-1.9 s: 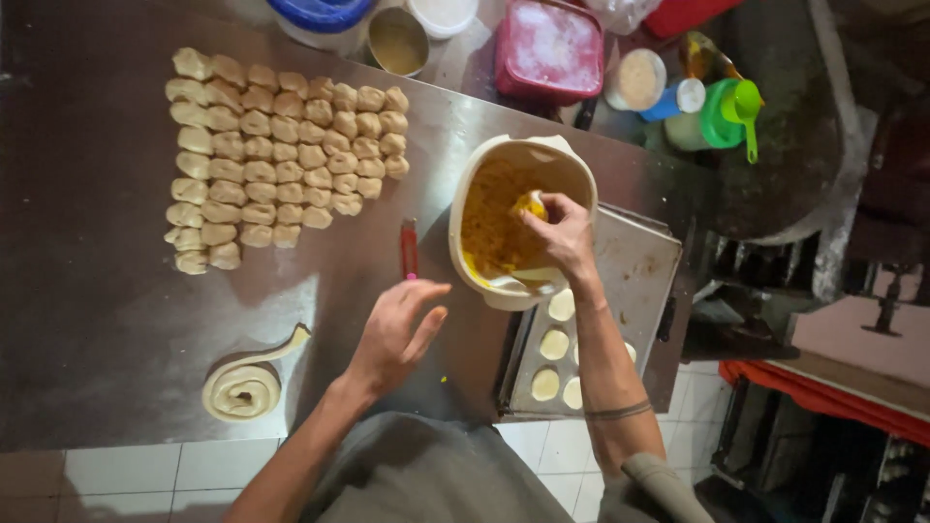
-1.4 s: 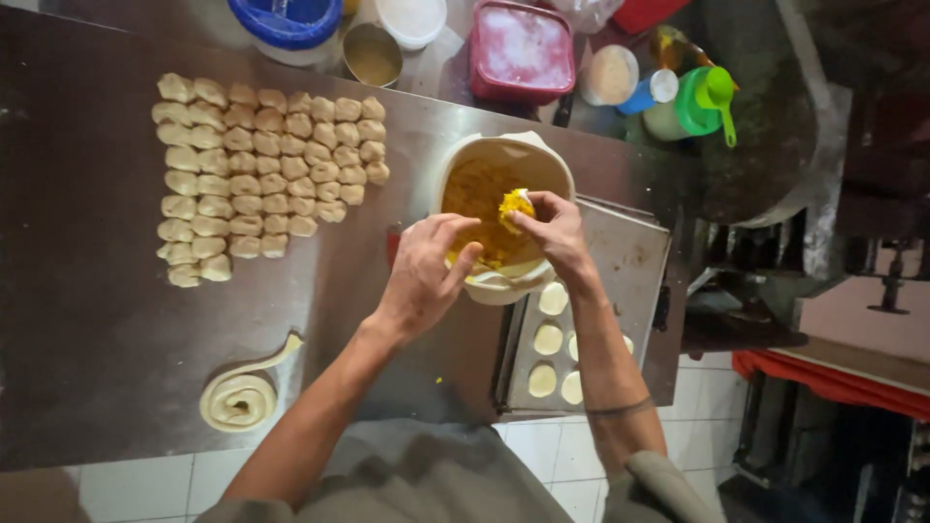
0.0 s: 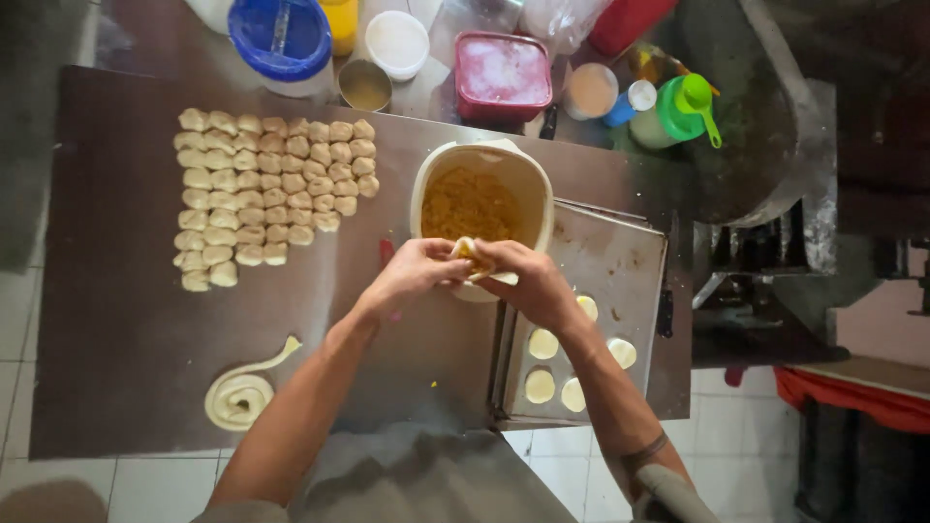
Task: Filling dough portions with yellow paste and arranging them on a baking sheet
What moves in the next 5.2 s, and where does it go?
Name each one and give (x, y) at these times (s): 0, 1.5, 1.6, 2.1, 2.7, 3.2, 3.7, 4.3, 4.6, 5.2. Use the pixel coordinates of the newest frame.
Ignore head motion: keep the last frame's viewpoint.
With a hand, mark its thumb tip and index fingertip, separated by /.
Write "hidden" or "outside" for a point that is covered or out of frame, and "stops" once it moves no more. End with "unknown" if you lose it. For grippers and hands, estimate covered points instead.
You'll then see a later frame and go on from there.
dough portion with yellow filling: (468, 256) (387, 383) (386, 388) (381, 388) (394, 390) (660, 324) (634, 315) stops
dough portion: (301, 235) (301, 235) (301, 235) (301, 235) (301, 235) (301, 235) (301, 235) (301, 235) (329, 245) (312, 345)
left hand: (476, 265)/(470, 251) (393, 388)/(388, 385) (394, 391)/(388, 390) (350, 392)/(353, 375) (356, 384)/(364, 371) (482, 386)/(485, 375) (469, 405)/(471, 389) (318, 376)/(326, 361) (286, 359)/(286, 344) (285, 352)/(296, 350)
right hand: (477, 280)/(473, 239) (396, 397)/(392, 385) (400, 396)/(397, 389) (404, 335)/(421, 328) (395, 400)/(402, 382) (649, 347)/(656, 346) (599, 334)/(626, 313) (397, 273)/(405, 249) (313, 253)/(326, 253) (288, 358)/(281, 331)

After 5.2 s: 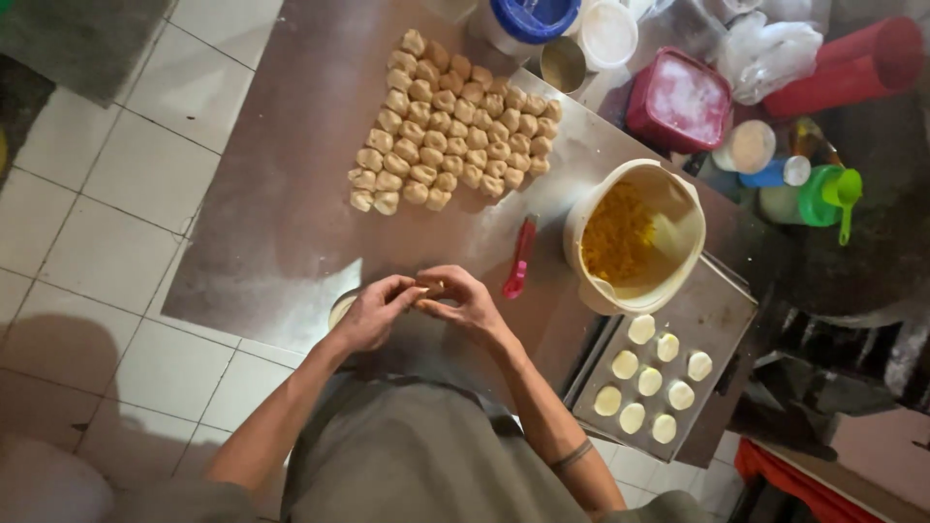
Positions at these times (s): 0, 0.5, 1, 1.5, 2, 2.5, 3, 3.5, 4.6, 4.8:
dough portion: (430, 289) (440, 274) (524, 346) (588, 394) (602, 412) (635, 213) (608, 204) (637, 213) (587, 323) (537, 347)
left hand: (416, 289)/(421, 290) (420, 310)/(423, 308) (540, 372)/(530, 327) (612, 428)/(614, 408) (664, 442)/(658, 398) (590, 256)/(568, 226) (583, 254)/(570, 230) (602, 252)/(587, 212) (574, 316)/(569, 303) (519, 330)/(518, 323)
right hand: (420, 296)/(422, 269) (431, 275)/(432, 267) (527, 347)/(527, 319) (588, 392)/(576, 366) (590, 410)/(574, 382) (626, 237)/(625, 220) (602, 211)/(593, 202) (627, 220)/(635, 209) (610, 346)/(615, 332) (566, 383)/(569, 367)

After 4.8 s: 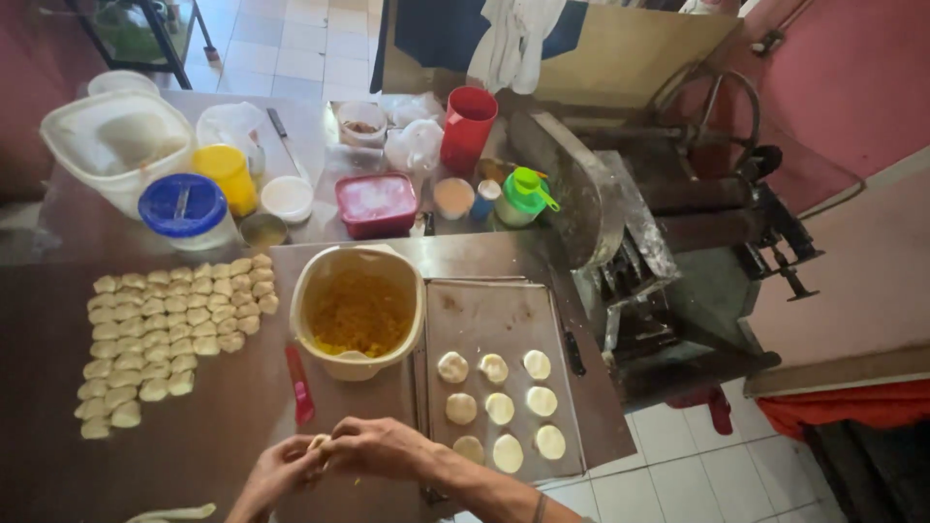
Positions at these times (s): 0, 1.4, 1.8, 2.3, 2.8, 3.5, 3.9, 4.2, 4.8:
dough portion: (320, 446) (281, 493) (274, 502) (272, 505) (265, 496) (516, 303) (453, 318) (443, 322) (446, 325)
left hand: (322, 443)/(327, 439) (286, 504)/(286, 494) (284, 511)/(281, 507) (254, 510)/(257, 490) (198, 519)/(207, 505) (334, 471)/(340, 459) (345, 506)/(348, 493) outside/(316, 517) outside/(206, 501)
right hand: (338, 460)/(323, 442) (296, 506)/(291, 482) (290, 511)/(283, 504) (304, 452)/(313, 435) (283, 504)/(288, 464) (503, 324)/(510, 313) (452, 376)/(455, 361) (425, 342)/(434, 321) (316, 410)/(319, 397)

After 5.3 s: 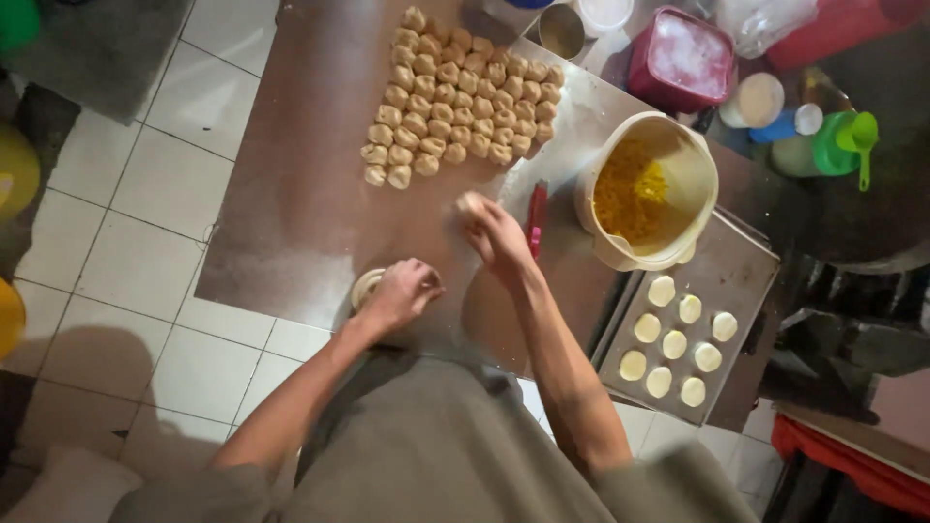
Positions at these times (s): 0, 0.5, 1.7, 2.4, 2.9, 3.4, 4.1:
dough portion: (471, 206) (426, 276) (646, 340) (657, 325) (623, 278) (593, 284) hidden
coiled dough rope: (373, 291) (394, 306) (382, 298) stops
left hand: (433, 291)/(435, 282) (421, 273)/(422, 270) (644, 357)/(635, 329) (662, 342)/(649, 331) (659, 294)/(643, 265) (651, 288)/(640, 256) (590, 243)/(584, 225)
right hand: (481, 206)/(481, 200) (424, 288)/(424, 263) (645, 355)/(652, 308) (662, 331)/(645, 311) (626, 282)/(620, 277) (583, 302)/(569, 291) (613, 183)/(605, 176)

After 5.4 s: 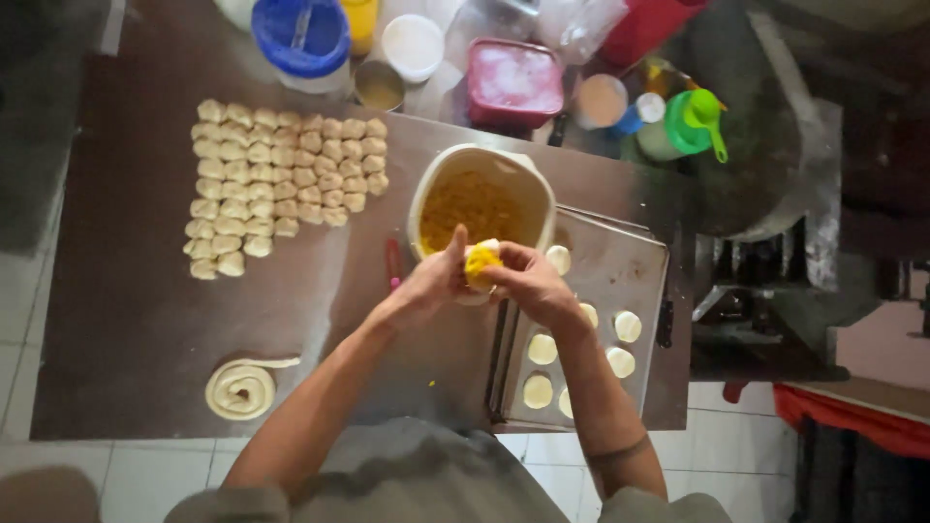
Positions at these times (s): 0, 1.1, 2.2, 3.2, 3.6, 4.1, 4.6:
dough portion: (482, 263) (435, 372) (364, 380) (368, 380) (359, 387) (357, 388) (707, 319)
left hand: (464, 231)/(495, 248) (446, 380)/(439, 357) (367, 381)/(365, 367) (366, 393)/(362, 392) (331, 395)/(329, 387) (295, 399)/(296, 387) (397, 383)/(400, 377)
right hand: (480, 267)/(480, 250) (453, 397)/(443, 373) (367, 395)/(369, 381) (375, 397)/(373, 394) (375, 352)/(387, 345) (356, 380)/(358, 363) (686, 330)/(696, 328)

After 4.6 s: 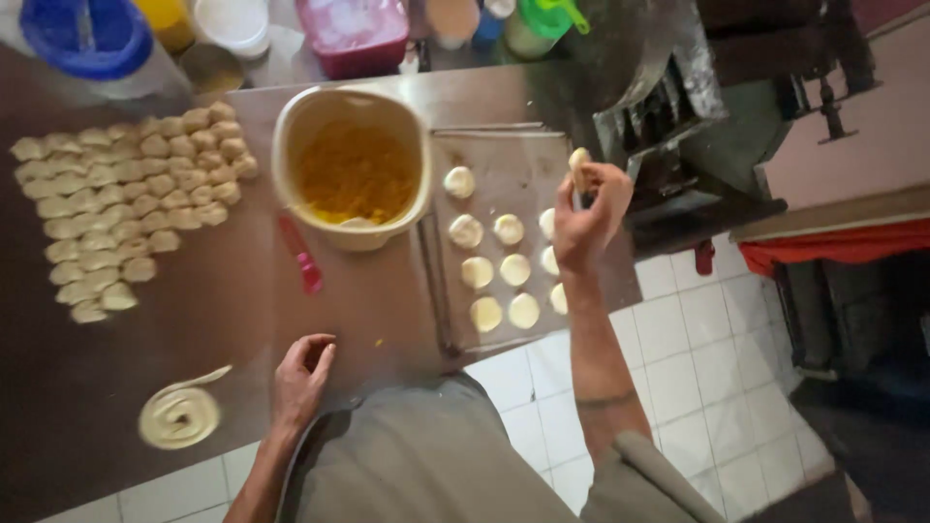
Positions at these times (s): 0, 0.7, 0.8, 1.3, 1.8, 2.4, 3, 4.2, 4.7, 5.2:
dough portion: (580, 166) (505, 177) stops
dough portion: (164, 241) (164, 241) (164, 241) (164, 241) (164, 241) (164, 241) (167, 240) (414, 338) (376, 322) (292, 283)
coiled dough rope: (179, 417) (179, 417) (179, 417) (179, 417) (160, 408) (163, 416) hidden (182, 410) stops
left hand: (330, 349)/(334, 344) (382, 372)/(379, 363) (371, 380)/(369, 370) (269, 370)/(271, 357) (217, 364)/(213, 356) (188, 362)/(196, 352) (185, 366)/(180, 346) (418, 355)/(397, 340) (395, 344)/(363, 309) (265, 270)/(294, 239)
right hand: (567, 185)/(570, 176) (481, 206)/(494, 170) (477, 207)/(490, 173) (405, 248)/(403, 237) (204, 349)/(170, 327) (186, 293)/(186, 290) (164, 248)/(186, 240) (414, 341)/(404, 326) (375, 336)/(377, 328) (322, 294)/(313, 285)

